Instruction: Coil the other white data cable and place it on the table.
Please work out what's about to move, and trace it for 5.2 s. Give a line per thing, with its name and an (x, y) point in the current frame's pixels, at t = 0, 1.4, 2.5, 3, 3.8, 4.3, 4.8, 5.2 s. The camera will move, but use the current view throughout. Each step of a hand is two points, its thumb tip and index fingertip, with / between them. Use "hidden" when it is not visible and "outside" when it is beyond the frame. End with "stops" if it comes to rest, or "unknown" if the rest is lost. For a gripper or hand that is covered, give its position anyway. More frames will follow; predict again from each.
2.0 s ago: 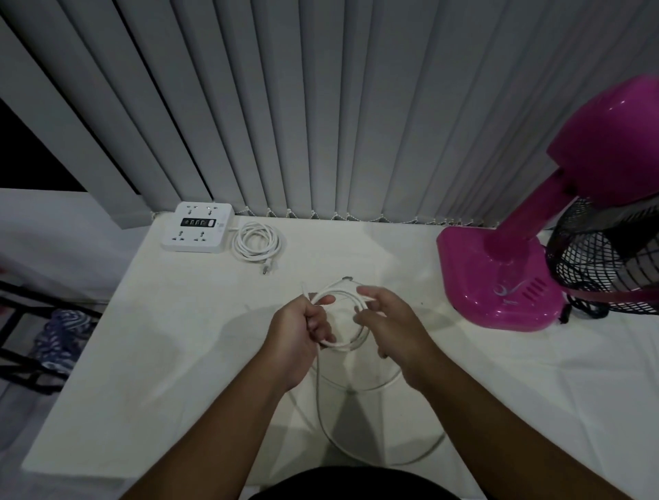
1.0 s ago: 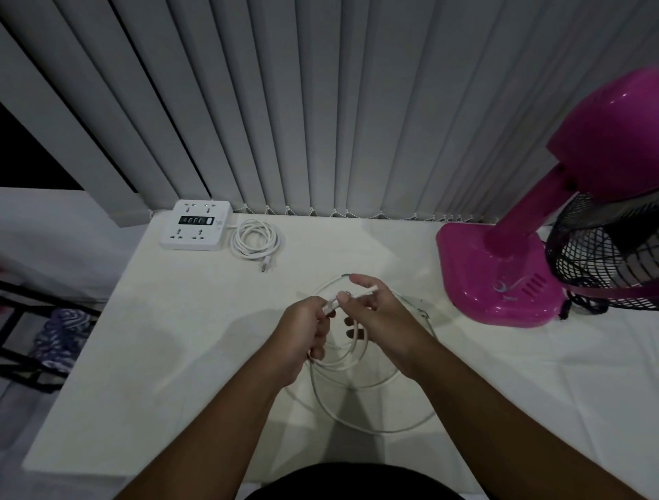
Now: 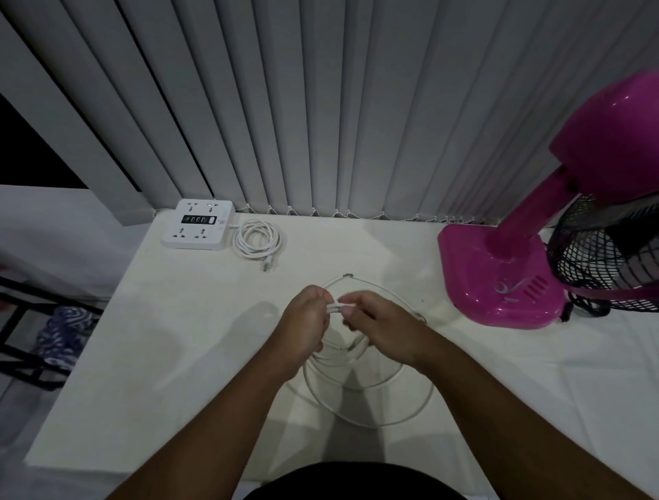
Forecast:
white data cable: (339, 334) (343, 337) (334, 346) (337, 338) (319, 357) (331, 344) (329, 345) (334, 336)
left hand: (319, 319)/(333, 309) (324, 320)/(334, 315) (310, 334)/(317, 331) (318, 338)/(329, 333) (298, 327)/(311, 317) (312, 330)/(325, 332) (310, 330)/(321, 332) (314, 334)/(328, 329)
right hand: (342, 307)/(338, 305) (352, 302)/(342, 292) (342, 333)/(337, 309) (355, 334)/(352, 340) (339, 326)/(325, 341) (352, 318)/(337, 331) (336, 318)/(332, 316) (350, 307)/(340, 318)

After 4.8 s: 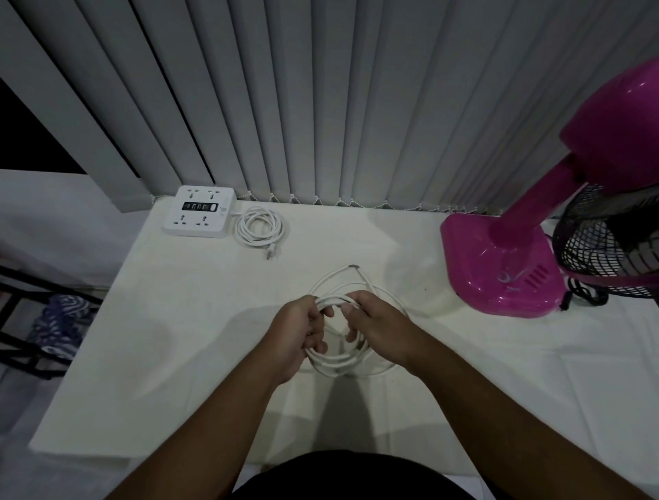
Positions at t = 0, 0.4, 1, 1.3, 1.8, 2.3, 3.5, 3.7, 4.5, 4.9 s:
white data cable: (338, 331) (342, 323) (333, 323) (338, 338) (356, 342) (382, 292) (355, 309) (349, 315) (362, 307) (348, 311)
left hand: (318, 317)/(330, 318) (323, 320)/(336, 315) (310, 321)/(317, 314) (315, 326)/(327, 324) (339, 294)/(340, 259) (371, 289)/(371, 298) (343, 309)/(356, 303) (331, 311)/(338, 305) (324, 316)/(350, 315) (336, 323)/(339, 315)
right hand: (344, 305)/(339, 303) (358, 294)/(347, 305) (349, 318)/(382, 305) (369, 298)/(372, 284) (352, 309)/(349, 321) (399, 265)/(386, 276) (377, 313)/(373, 300) (368, 322)/(360, 310) (382, 313)/(380, 314) (361, 322)/(352, 329)

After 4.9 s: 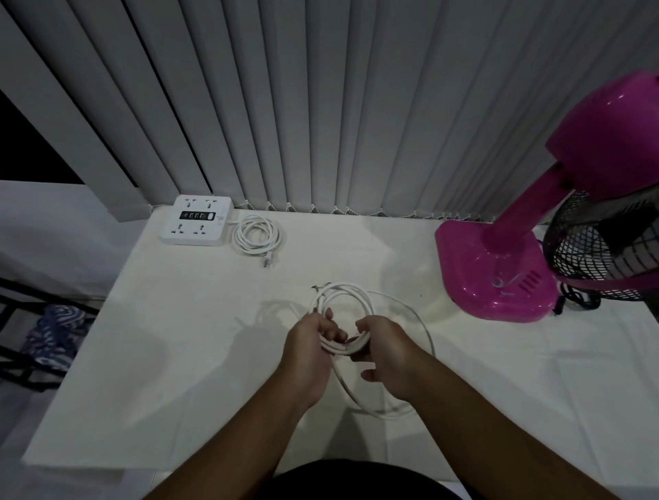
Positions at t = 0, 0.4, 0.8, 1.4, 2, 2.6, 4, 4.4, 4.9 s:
white data cable: (344, 318) (344, 336) (349, 329) (331, 340) (350, 336) (341, 344) (351, 313) (335, 325) (343, 326)
left hand: (333, 329)/(335, 321) (330, 331)/(336, 329) (350, 342)/(350, 333) (314, 335)/(313, 332) (344, 339)/(348, 340) (334, 332)/(344, 333) (344, 353)/(356, 314) (314, 327)/(315, 318) (341, 332)/(345, 324)
right hand: (357, 328)/(348, 335) (358, 331)/(349, 324) (368, 334)/(369, 332) (336, 346)/(365, 289) (367, 324)/(359, 322) (355, 323)/(345, 323) (363, 322)/(347, 321) (345, 339)/(342, 335) (361, 329)/(357, 324)

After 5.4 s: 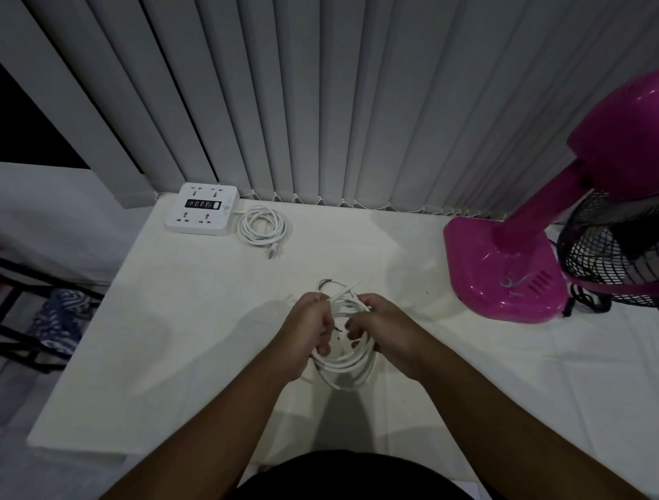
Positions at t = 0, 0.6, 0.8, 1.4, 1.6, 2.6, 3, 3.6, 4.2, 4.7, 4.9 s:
white data cable: (343, 333) (339, 336) (333, 349) (344, 330) (342, 337) (356, 331) (356, 309) (345, 326) (339, 318) (348, 324) (351, 333)
left hand: (323, 322)/(326, 311) (317, 328)/(323, 329) (324, 328)/(329, 333) (335, 327)/(337, 326) (325, 329)/(329, 327) (340, 303)/(351, 317) (348, 336)/(355, 318) (326, 316)/(331, 313) (320, 330)/(326, 311) (326, 342)/(334, 334) (333, 332)/(308, 309)
right hand: (353, 327)/(344, 313) (354, 335)/(362, 304) (346, 332)/(361, 265) (359, 337)/(355, 328) (347, 342)/(346, 326) (369, 323)/(365, 317) (363, 324)/(353, 323) (353, 312)/(349, 305) (343, 319)/(346, 325) (361, 332)/(351, 296) (369, 341)/(347, 307)

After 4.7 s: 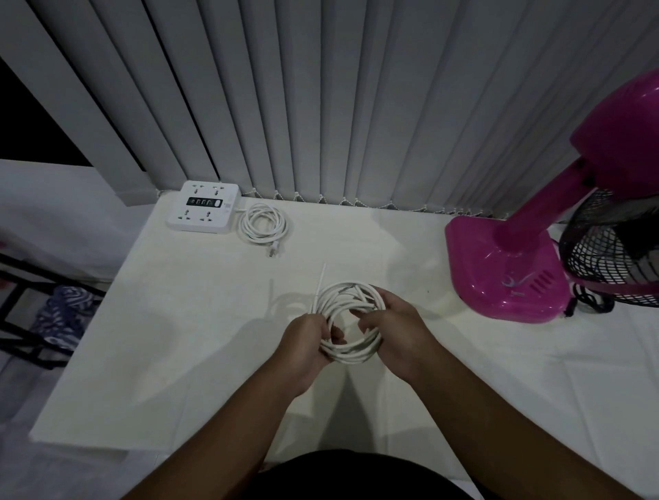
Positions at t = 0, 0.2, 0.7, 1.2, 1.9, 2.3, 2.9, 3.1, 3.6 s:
white data cable: (348, 323) (351, 331) (353, 336) (390, 328) (519, 364) (601, 378) (649, 366) (650, 363) (655, 364)
left hand: (325, 340)/(333, 332) (333, 330)/(308, 307) (334, 330)/(338, 324) (363, 306)/(372, 305) (487, 337)/(473, 323) (583, 360)/(569, 342) (632, 358)/(602, 331) (640, 363)/(608, 328) (656, 375)/(629, 336)
right hand: (361, 331)/(351, 294) (369, 339)/(347, 305) (361, 335)/(363, 303) (403, 336)/(398, 313) (539, 369)/(529, 344) (622, 383)/(615, 366) outside outside outside

